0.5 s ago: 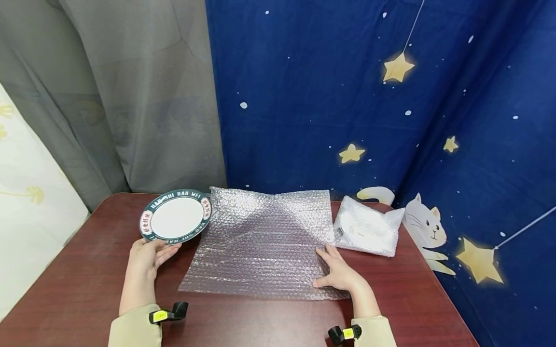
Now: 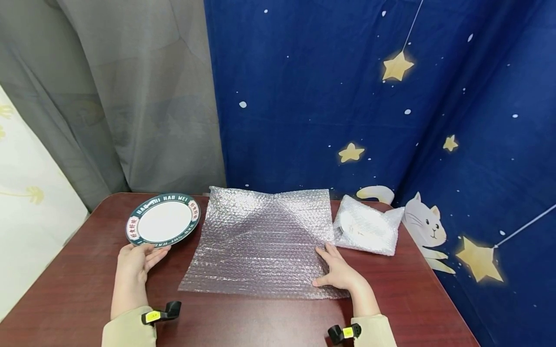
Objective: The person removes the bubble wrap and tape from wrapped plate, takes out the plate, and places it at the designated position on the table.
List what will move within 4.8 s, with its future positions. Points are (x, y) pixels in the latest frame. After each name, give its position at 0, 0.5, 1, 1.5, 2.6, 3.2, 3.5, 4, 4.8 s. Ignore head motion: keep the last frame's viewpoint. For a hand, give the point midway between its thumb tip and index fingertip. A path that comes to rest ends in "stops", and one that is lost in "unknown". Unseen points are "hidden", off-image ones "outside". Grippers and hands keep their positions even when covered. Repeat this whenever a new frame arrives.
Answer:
white plate with green lettered rim: (163, 221) (153, 226) (145, 231) (143, 233) stops
left hand: (144, 243) (135, 249) (129, 252) (128, 256) (126, 258) (115, 258) (112, 256) (124, 244) (170, 233)

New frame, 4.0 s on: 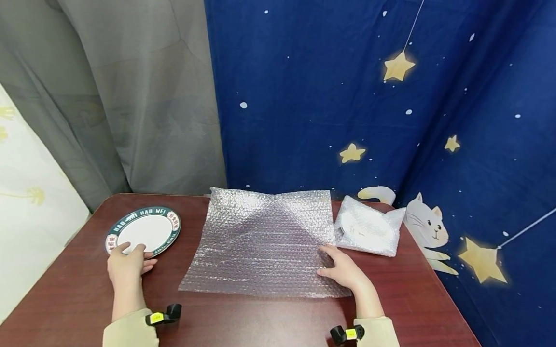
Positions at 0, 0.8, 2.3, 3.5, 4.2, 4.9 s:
left hand: (125, 245) (171, 233) (235, 234) (280, 231) (304, 235) (325, 240)
right hand: (314, 260) (323, 252) (366, 241) (396, 243) (403, 242) (403, 238)

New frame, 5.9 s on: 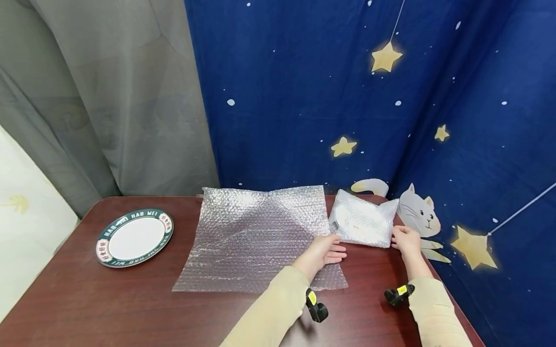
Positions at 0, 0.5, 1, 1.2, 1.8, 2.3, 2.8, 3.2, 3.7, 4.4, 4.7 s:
left hand: (337, 242) (343, 243) (348, 242) (350, 242) (352, 241) (351, 241) (352, 236) (355, 233) (353, 235) (343, 234) (336, 236)
right hand: (390, 230) (387, 232) (384, 235) (383, 236) (383, 237) (383, 237) (387, 237) (392, 237) (391, 236) (385, 236) (381, 238)

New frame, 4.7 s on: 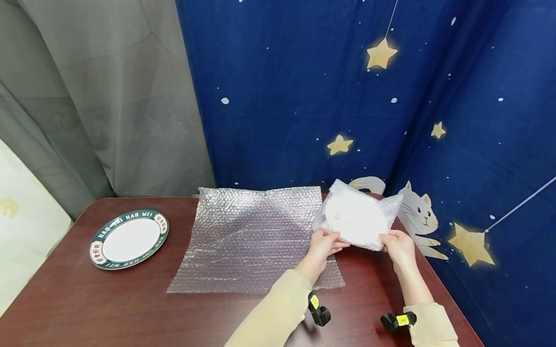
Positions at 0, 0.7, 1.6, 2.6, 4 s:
bubble-wrapped white plate: (356, 216) (345, 216) (328, 217) (302, 218) (272, 223)
left hand: (333, 235) (322, 235) (302, 238) (278, 242) (246, 245)
right hand: (378, 236) (367, 235) (350, 236) (325, 238) (295, 241)

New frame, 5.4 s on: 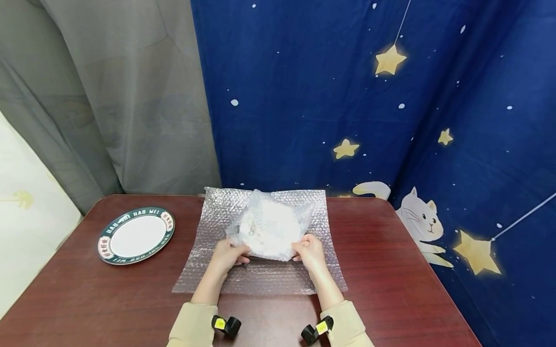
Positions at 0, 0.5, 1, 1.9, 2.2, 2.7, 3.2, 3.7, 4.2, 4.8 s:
right hand: (290, 245) (289, 247) (289, 247) (288, 248) (289, 248) (294, 240) (281, 238) (270, 243) (265, 247) (263, 253)

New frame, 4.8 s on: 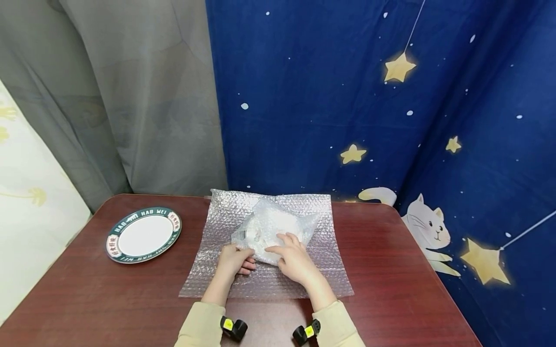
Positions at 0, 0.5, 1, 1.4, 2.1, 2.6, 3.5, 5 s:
left hand: (247, 253) (246, 252) (246, 252) (246, 252) (246, 252) (246, 252) (246, 252) (233, 240)
right hand: (269, 256) (270, 256) (271, 257) (271, 258) (272, 258) (273, 253) (281, 250) (289, 243)

